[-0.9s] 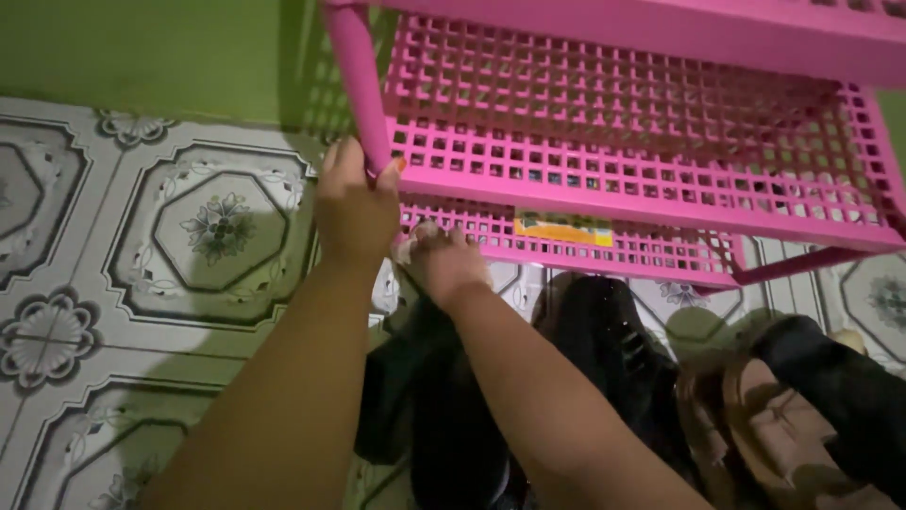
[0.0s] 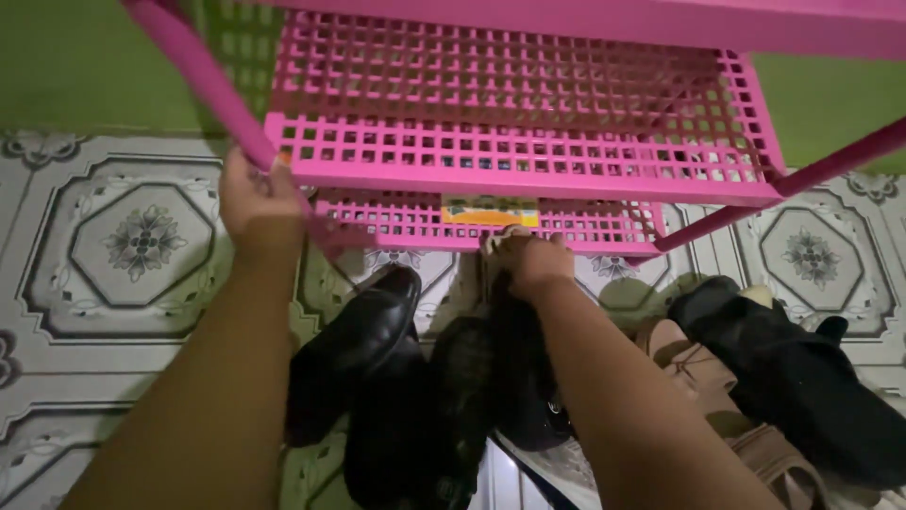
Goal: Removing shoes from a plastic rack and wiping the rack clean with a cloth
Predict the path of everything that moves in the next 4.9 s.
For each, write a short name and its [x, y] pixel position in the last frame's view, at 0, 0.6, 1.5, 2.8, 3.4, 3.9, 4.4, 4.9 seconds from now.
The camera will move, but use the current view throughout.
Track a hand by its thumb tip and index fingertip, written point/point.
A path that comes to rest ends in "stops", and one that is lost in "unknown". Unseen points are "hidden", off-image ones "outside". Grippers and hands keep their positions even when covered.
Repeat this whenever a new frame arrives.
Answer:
crumpled beige cloth: [500, 249] [614, 270] [452, 268] [347, 275] [332, 270] [313, 188] [479, 198] [569, 188]
left hand: [283, 161]/[266, 137] [287, 164]/[276, 151] [290, 169]/[273, 146] [316, 181]/[300, 172] [301, 163]/[291, 157] [305, 177]/[294, 163] [307, 172]/[299, 162] [357, 159]/[270, 142]
right hand: [516, 283]/[498, 256] [641, 271]/[638, 275] [474, 263]/[457, 254] [343, 237]/[345, 231] [348, 257]/[349, 245] [330, 244]/[321, 183] [503, 214]/[492, 187] [575, 214]/[583, 187]

